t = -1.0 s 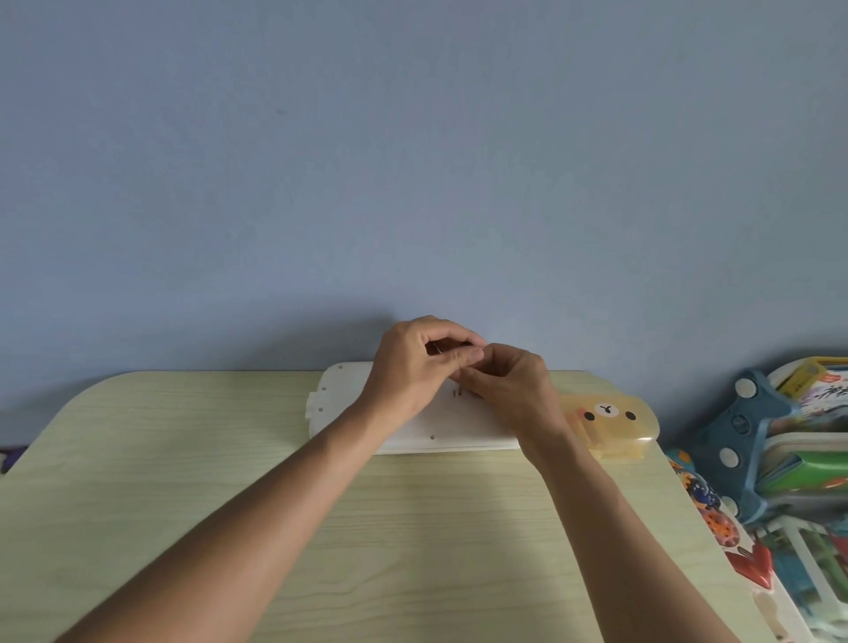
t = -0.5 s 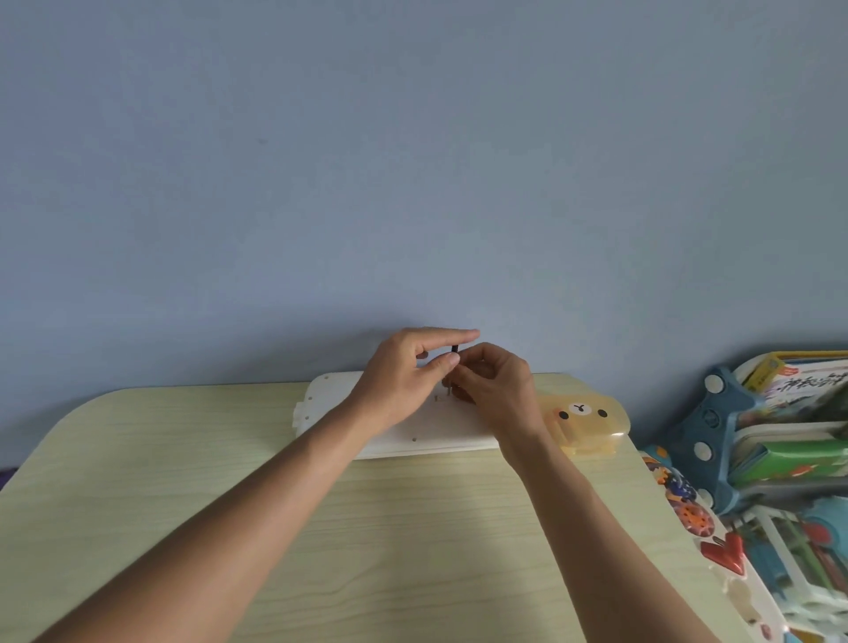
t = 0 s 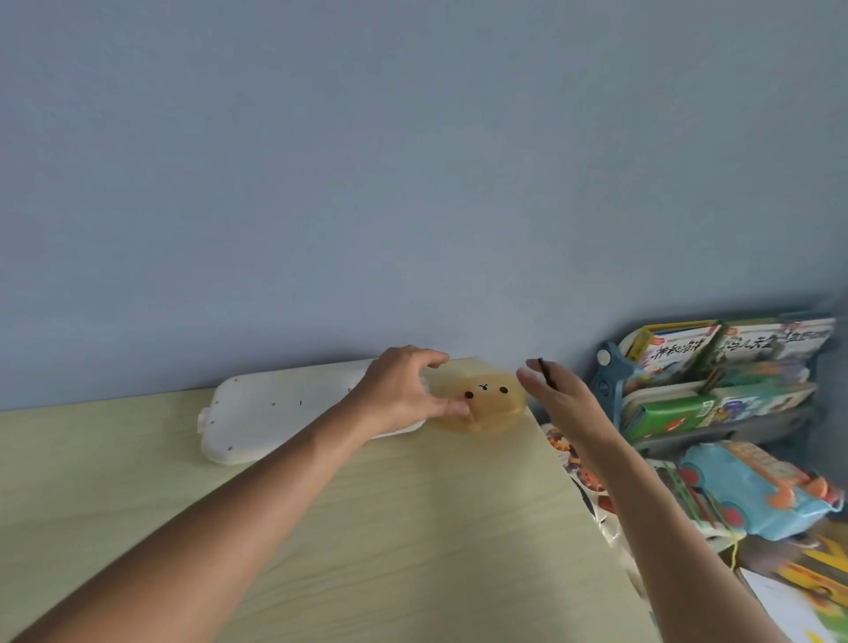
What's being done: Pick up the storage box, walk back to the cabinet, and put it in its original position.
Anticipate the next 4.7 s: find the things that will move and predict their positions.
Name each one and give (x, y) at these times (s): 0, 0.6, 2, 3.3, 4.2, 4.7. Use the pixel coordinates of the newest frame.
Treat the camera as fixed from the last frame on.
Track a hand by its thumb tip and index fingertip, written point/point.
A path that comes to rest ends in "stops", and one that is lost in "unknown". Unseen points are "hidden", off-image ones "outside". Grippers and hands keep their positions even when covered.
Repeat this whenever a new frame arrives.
yellow bear-face storage box: (481, 399) (486, 373) hidden hidden hidden outside
small black screwdriver: (546, 375) (545, 374) hidden hidden hidden outside
left hand: (468, 411)/(447, 356) (476, 403)/(464, 358) unknown
right hand: (518, 368)/(520, 376) (498, 388)/(515, 348) unknown

